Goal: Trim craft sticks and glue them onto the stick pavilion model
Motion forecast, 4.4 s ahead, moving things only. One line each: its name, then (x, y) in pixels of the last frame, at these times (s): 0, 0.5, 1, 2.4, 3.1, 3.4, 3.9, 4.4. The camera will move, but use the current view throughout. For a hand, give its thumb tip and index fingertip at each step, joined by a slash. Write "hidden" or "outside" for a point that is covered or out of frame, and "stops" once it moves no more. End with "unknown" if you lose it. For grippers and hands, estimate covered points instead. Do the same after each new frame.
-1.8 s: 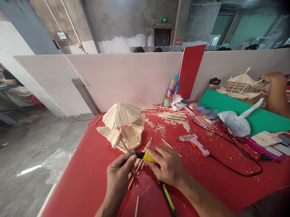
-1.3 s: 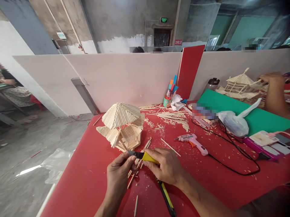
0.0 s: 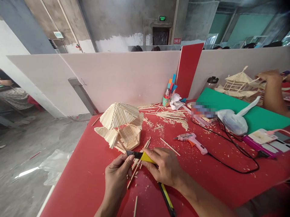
yellow utility knife: (147, 158) (147, 158) (154, 147) (151, 156) (153, 156) (154, 155) (155, 154) (159, 144)
short wooden craft stick: (126, 153) (125, 152) (130, 153) (130, 155) (131, 155) (132, 155) (133, 155) (136, 155)
left hand: (134, 155)/(134, 156) (135, 155)/(133, 155) (134, 155)/(131, 154) (135, 157)/(133, 157) (136, 156)/(135, 156) (136, 156)/(135, 157) (137, 158)/(135, 159) (139, 156)/(138, 160)
right hand: (144, 162)/(142, 150) (143, 162)/(141, 152) (150, 151)/(150, 141) (146, 160)/(144, 149) (149, 160)/(146, 150) (149, 159)/(147, 151) (152, 156)/(150, 148) (160, 147)/(157, 139)

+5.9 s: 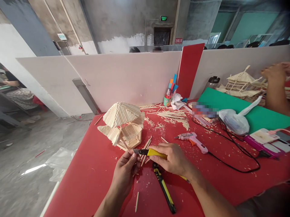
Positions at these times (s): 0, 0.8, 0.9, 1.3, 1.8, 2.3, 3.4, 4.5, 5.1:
yellow utility knife: (155, 153) (170, 140) (163, 149) (160, 153) (160, 152) (167, 142) (158, 153) (159, 149) (162, 143)
short wooden craft stick: (135, 153) (137, 153) (138, 153) (137, 154) (138, 154) (140, 159) (140, 155) (138, 151) (137, 151)
left hand: (139, 153)/(137, 157) (140, 154)/(139, 156) (140, 152)/(142, 156) (140, 154)/(142, 159) (141, 155)/(140, 163) (141, 157)/(141, 165) (143, 156)/(143, 156) (141, 153)/(140, 153) (140, 153)/(140, 154)
right hand: (151, 157)/(147, 149) (166, 141)/(162, 136) (160, 151)/(155, 145) (156, 157)/(151, 149) (156, 157)/(151, 149) (163, 144)/(160, 138) (155, 157)/(150, 149) (155, 153)/(151, 145) (157, 146)/(156, 140)

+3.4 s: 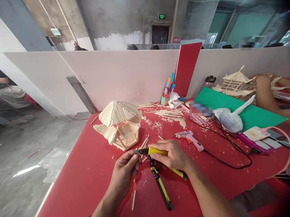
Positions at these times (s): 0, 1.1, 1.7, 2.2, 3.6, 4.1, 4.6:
yellow utility knife: (155, 151) (156, 148) (159, 142) (157, 144) (159, 148) stops
short wooden craft stick: (136, 154) (135, 150) (134, 150) (134, 151) (117, 137) (119, 134) (120, 138)
left hand: (140, 155)/(139, 155) (138, 152)/(137, 152) (137, 152)/(136, 153) (135, 151)/(135, 154) (120, 139)/(122, 138) (121, 136)/(121, 133) (121, 135)/(119, 138)
right hand: (152, 156)/(147, 148) (152, 152)/(148, 143) (154, 144)/(153, 139) (155, 145)/(152, 142) (123, 141)/(121, 144) (124, 139)/(123, 147) (123, 142)/(122, 139)

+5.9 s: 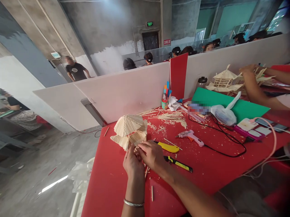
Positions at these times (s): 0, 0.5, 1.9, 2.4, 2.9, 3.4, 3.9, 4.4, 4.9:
pink hot glue gun: (190, 136) (190, 136) (166, 133) (145, 136) (141, 136) stops
left hand: (133, 143)/(132, 145) (134, 143)/(132, 143) (137, 146)/(134, 149) (134, 147)/(132, 151) stops
right hand: (138, 148)/(138, 149) (165, 156)/(163, 155) (169, 142)/(169, 144) (149, 140)/(150, 138) (147, 139)/(147, 139) stops

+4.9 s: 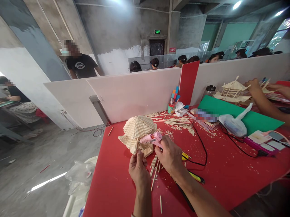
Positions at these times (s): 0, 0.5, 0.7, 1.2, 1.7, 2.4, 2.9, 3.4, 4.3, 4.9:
pink hot glue gun: (154, 139) (154, 139) (155, 139) (156, 139) (156, 140) (159, 143) (159, 145) (158, 143) (158, 141) (155, 141)
right hand: (160, 143)/(158, 140) (160, 142)/(158, 141) (160, 142)/(158, 142) (161, 143)/(159, 141) (163, 144)/(160, 141) (166, 147)/(162, 145) (167, 150)/(162, 146) (166, 148)/(162, 146) (164, 145)/(161, 143) (161, 144)/(158, 141)

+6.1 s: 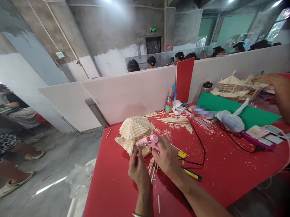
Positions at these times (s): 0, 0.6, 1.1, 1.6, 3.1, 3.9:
pink hot glue gun: (150, 141) (151, 140) (152, 140) (152, 141) (157, 145) (154, 143)
right hand: (155, 145)/(154, 143) (156, 144)/(154, 141) (156, 143)/(155, 141) (157, 144)/(156, 141) (163, 150)/(160, 147) (161, 148)/(159, 145)

